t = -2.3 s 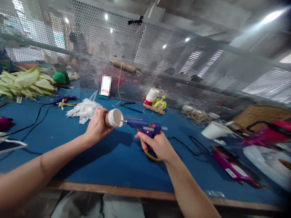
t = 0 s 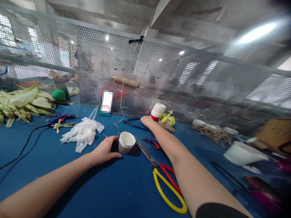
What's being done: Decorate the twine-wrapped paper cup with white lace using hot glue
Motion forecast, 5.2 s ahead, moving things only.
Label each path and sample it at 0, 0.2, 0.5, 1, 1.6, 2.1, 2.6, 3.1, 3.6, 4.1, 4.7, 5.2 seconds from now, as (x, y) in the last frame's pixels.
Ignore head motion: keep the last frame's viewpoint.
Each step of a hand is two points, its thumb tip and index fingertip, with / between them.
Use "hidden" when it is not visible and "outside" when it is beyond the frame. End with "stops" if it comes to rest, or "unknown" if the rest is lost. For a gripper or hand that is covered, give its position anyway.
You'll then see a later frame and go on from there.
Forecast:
thin silver wire: hidden hidden hidden hidden hidden hidden hidden hidden hidden (131, 133) (150, 168) (137, 214)
blue-handled pliers: (135, 123) (135, 123) (135, 123) (135, 123) (135, 123) (135, 125) (139, 116) (175, 141) hidden hidden (190, 156) (190, 156)
left hand: (121, 156)/(120, 139) (122, 156)/(120, 139) (122, 156)/(120, 139) (121, 156)/(120, 141) (120, 137)/(119, 127) (106, 113)/(108, 115) (106, 116)/(108, 115) (111, 122)/(112, 119) (111, 120)/(111, 119) (112, 124)/(116, 123) (127, 148)/(131, 151) (136, 166)/(129, 177)

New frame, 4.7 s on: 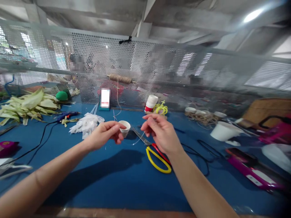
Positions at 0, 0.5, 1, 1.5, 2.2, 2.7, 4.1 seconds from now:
thin silver wire: (139, 138) (131, 167) (128, 140) (128, 136) (125, 135) (127, 131) (125, 133)
left hand: (121, 126)/(125, 130) (129, 139)/(125, 147) (130, 136)/(123, 140) (127, 136)/(123, 138) (123, 128)/(120, 130) (117, 120)/(114, 122) (117, 120)/(118, 119)
right hand: (146, 119)/(143, 120) (129, 141)/(121, 134) (126, 139)/(123, 136) (127, 139)/(124, 151) (132, 132)/(124, 144) (134, 132)/(126, 145) (131, 136)/(131, 148)

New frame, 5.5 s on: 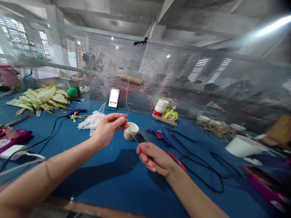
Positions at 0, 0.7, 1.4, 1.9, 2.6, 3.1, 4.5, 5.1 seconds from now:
thin silver wire: (134, 136) (131, 137) (132, 137) (131, 139) (131, 138) (130, 142) (131, 145) (131, 144)
left hand: (126, 118)/(126, 116) (123, 116)/(123, 115) (124, 116)/(125, 115) (127, 119)/(127, 118) (127, 118)/(126, 119) (128, 125)/(126, 128) (126, 125)/(127, 121) (132, 130)/(130, 131)
right hand: (139, 146)/(138, 153) (134, 146)/(131, 151) (135, 145)/(134, 153) (132, 150)/(129, 154) (133, 148)/(131, 154) (130, 152)/(128, 158) (135, 155)/(137, 161) (131, 153)/(131, 153)

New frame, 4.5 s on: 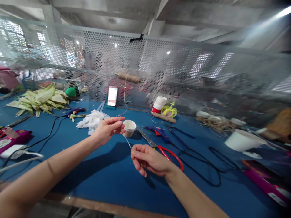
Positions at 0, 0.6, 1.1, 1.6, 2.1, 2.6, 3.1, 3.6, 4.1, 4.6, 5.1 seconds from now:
left hand: (123, 122)/(124, 119) (128, 127)/(127, 128) (127, 126)/(129, 127) (126, 126)/(128, 128) (126, 125)/(126, 128) (126, 126)/(125, 127) (126, 127)/(125, 128) (125, 123)/(123, 124) (122, 121)/(120, 123) stops
right hand: (132, 151)/(134, 158) (128, 149)/(129, 149) (130, 147)/(130, 149) (130, 148)/(131, 149) (131, 147)/(131, 150) (132, 146)/(133, 149) (131, 147)/(132, 150) (128, 150)/(129, 153) (127, 155)/(128, 158) (127, 155)/(130, 160) (126, 152)/(130, 160)

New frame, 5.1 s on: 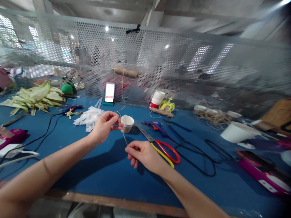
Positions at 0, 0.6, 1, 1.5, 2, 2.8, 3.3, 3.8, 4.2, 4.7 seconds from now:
thin silver wire: (125, 137) (125, 136) (126, 135) (125, 134) (120, 123) (119, 129) (119, 129) (122, 123) (126, 127) (130, 134)
left hand: (119, 115)/(116, 117) (117, 113)/(115, 115) (117, 112)/(114, 114) (115, 111)/(113, 113) (128, 130)/(126, 131) (130, 133)/(126, 131) (129, 133)/(126, 130) (130, 136)/(126, 126) (128, 136)/(129, 133) (130, 137)/(131, 137)
right hand: (124, 147)/(128, 154) (126, 145)/(130, 153) (128, 144)/(129, 150) (127, 144)/(127, 148) (130, 141)/(130, 147) (133, 138)/(131, 143) (133, 140)/(131, 143) (135, 139)/(134, 143) (134, 141)/(134, 146) (137, 137)/(136, 139)

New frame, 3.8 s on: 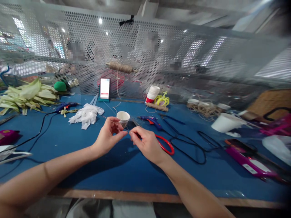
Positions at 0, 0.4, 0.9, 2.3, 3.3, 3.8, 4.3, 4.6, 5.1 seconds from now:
thin silver wire: (117, 119) (121, 122) (126, 129) (115, 151) (117, 153) (117, 155) (120, 158) (122, 162) (120, 155)
left hand: (125, 131)/(121, 122) (124, 130)/(124, 128) (126, 131)/(127, 131) (127, 141)/(128, 145) (134, 136)/(129, 140) (135, 139)/(131, 142) (136, 139)/(132, 143) (138, 141)/(134, 146) (135, 138)/(132, 142)
right hand: (130, 133)/(130, 137) (130, 135)/(130, 140) (132, 131)/(132, 133) (134, 138)/(133, 143) (133, 133)/(134, 135) (134, 135)/(136, 139) (136, 136)/(138, 136) (138, 138)/(141, 139) (135, 133)/(135, 136)

